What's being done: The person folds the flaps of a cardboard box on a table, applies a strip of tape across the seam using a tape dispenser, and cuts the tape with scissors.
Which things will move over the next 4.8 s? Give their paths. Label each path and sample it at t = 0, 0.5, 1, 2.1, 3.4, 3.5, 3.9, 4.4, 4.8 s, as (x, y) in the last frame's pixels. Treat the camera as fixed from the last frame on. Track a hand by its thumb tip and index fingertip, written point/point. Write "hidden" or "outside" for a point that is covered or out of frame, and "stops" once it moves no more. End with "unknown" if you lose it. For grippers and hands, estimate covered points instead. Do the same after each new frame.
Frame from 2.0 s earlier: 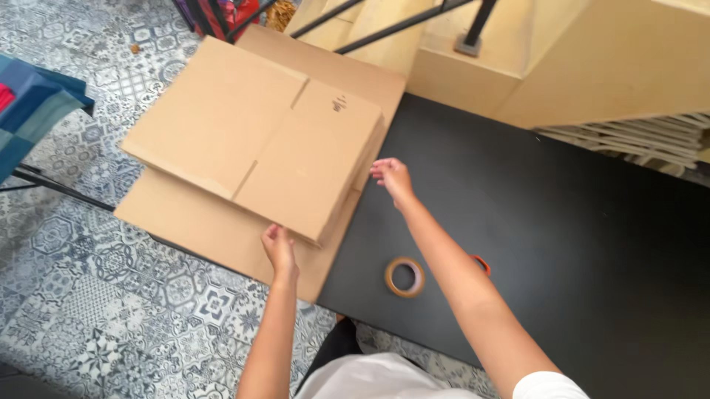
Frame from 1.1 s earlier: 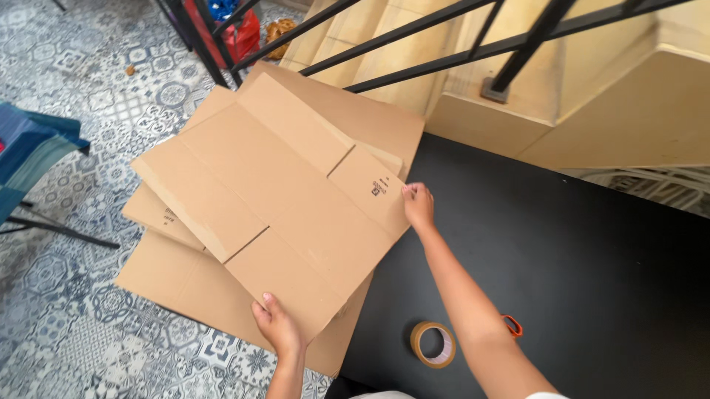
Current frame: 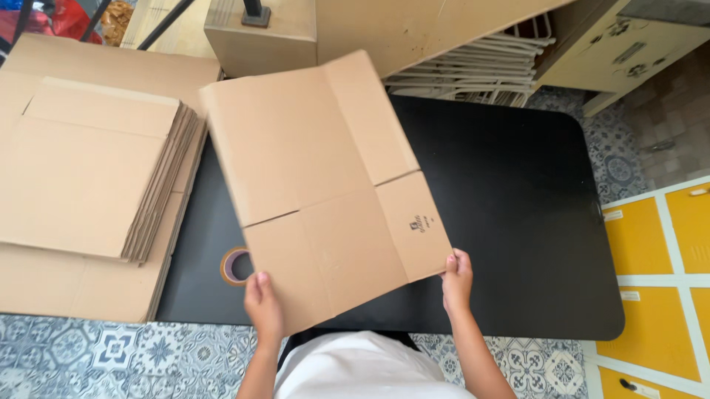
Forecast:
brown cardboard box: (327, 188) (385, 219) (384, 223) (420, 227) (477, 196) (495, 198) (531, 217) (509, 206) (487, 208)
left hand: (261, 276)/(269, 276) (310, 271)/(305, 252) (322, 271)/(311, 251) (360, 275)/(341, 253) (454, 324)/(398, 271) (402, 302)/(360, 264) (440, 328)/(426, 250) (434, 273)/(423, 265) (390, 285)/(394, 285)
right hand: (452, 258)/(449, 252) (458, 308)/(464, 292) (455, 291)/(464, 290) (493, 301)/(491, 297) (509, 323)/(492, 306) (515, 319)/(495, 310) (567, 329)/(539, 317) (529, 265)/(521, 247) (498, 255)/(484, 235)

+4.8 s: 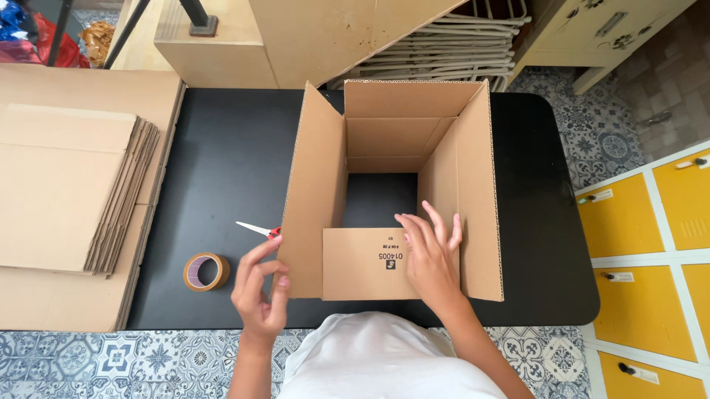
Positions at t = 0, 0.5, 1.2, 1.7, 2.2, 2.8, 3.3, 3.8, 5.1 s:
brown cardboard box: (390, 191) (389, 193) (398, 193) (397, 196) (407, 194) (407, 196) (419, 199) (426, 198) (410, 203)
left hand: (282, 272)/(288, 273) (329, 221)/(302, 194) (370, 157)/(376, 141) (375, 214)/(376, 156) (294, 211)/(257, 146) (342, 270)/(337, 250) (349, 279)/(333, 241) (343, 285)/(362, 244) (380, 272)/(386, 239)
right hand: (412, 237)/(396, 218) (392, 260)/(390, 241) (385, 300)/(383, 249) (385, 300)/(384, 248) (380, 301)/(382, 241) (381, 142)/(394, 100) (389, 167)/(385, 146) (391, 168)/(378, 160) (432, 246)/(437, 210)

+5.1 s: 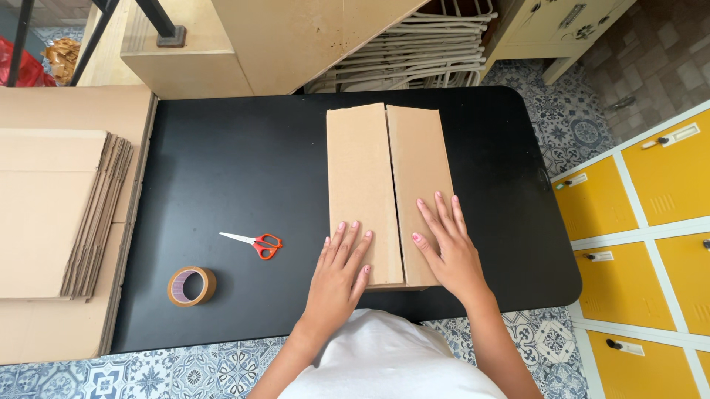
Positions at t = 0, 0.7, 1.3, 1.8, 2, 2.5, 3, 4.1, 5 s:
brown cardboard box: (392, 196) (386, 197) (372, 199) (367, 199) (366, 200) (370, 204) (370, 204) (365, 198) (368, 197)
roll of brown packing tape: (192, 286) (192, 286) (192, 286) (192, 286) (192, 286) (192, 286) (192, 286) (188, 286) (362, 196)
left hand: (367, 266)/(371, 233) (381, 276)/(380, 233) (403, 289)/(383, 226) (370, 180)/(362, 141) (360, 129)/(344, 97) (354, 123)/(347, 113) (367, 134)/(364, 106) (223, 282)/(191, 270) (348, 232)/(367, 217)
right hand: (416, 237)/(418, 202) (403, 236)/(408, 202) (385, 241)/(393, 205) (350, 293)/(360, 235) (347, 293)/(357, 236) (353, 300)/(366, 236) (352, 297)/(366, 239) (350, 285)/(358, 238) (352, 282)/(364, 239)

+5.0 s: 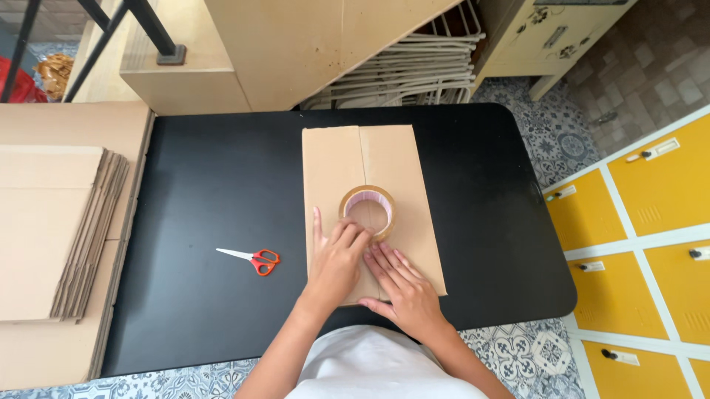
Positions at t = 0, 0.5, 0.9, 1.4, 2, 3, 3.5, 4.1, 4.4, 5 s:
roll of brown packing tape: (367, 213) (374, 219) (369, 216) (362, 221) (364, 220) (369, 216) (367, 215) (379, 216) (378, 217) (378, 222)
left hand: (352, 248)/(371, 233) (385, 254)/(356, 210) (381, 257)/(338, 210) (386, 254)/(336, 199) (374, 248)/(368, 246) (373, 249)/(371, 229) (366, 242)/(361, 222) (374, 249)/(369, 225) (372, 248)/(372, 234) (375, 253)/(371, 249)
right hand: (357, 299)/(368, 255) (396, 254)/(392, 246) (373, 245)/(381, 233) (372, 248)/(374, 236) (374, 249)/(376, 237) (376, 236)/(373, 216) (370, 242)/(368, 229) (381, 237)/(379, 222) (383, 236)/(382, 214) (394, 225)/(384, 223)

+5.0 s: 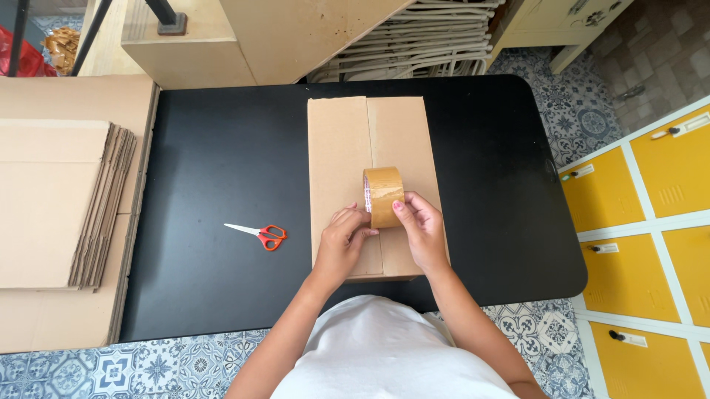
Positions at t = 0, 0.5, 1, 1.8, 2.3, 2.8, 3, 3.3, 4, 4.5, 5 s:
right hand: (399, 200)/(389, 199) (400, 208)/(389, 199) (399, 211)/(388, 194) (397, 210)/(384, 190) (390, 222)/(388, 188) (399, 208)/(400, 201) (400, 205)/(399, 201) (402, 208)/(401, 202) (402, 207)/(403, 207) (402, 216)/(399, 217) (399, 210)/(398, 209)

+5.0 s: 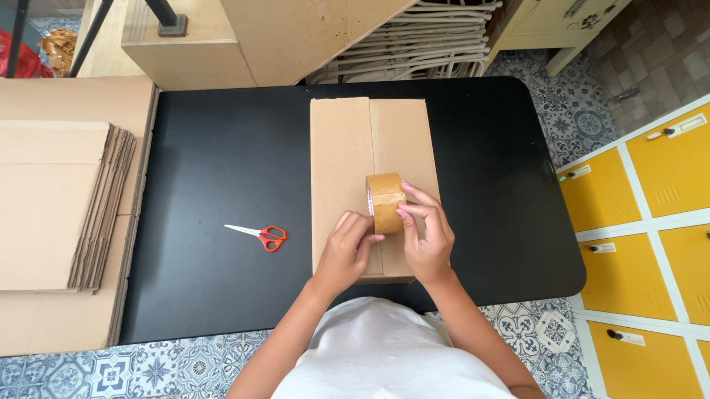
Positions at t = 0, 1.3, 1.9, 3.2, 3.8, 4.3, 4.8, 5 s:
roll of brown packing tape: (386, 203) (380, 207) (380, 203) (384, 199) (380, 178) (385, 182) stops
left hand: (383, 234)/(380, 230) (374, 217)/(374, 222) (395, 202)/(390, 189) (382, 154)/(380, 154) (374, 101)/(370, 98) (373, 91)/(370, 91) (368, 94)/(364, 95) (369, 95)/(366, 96)
right hand: (401, 209)/(400, 208) (392, 218)/(394, 223) (406, 187)/(404, 189) (364, 230)/(378, 200) (363, 203)/(382, 190) (365, 190)/(384, 185) (380, 185)/(387, 175) (380, 183)/(386, 175)

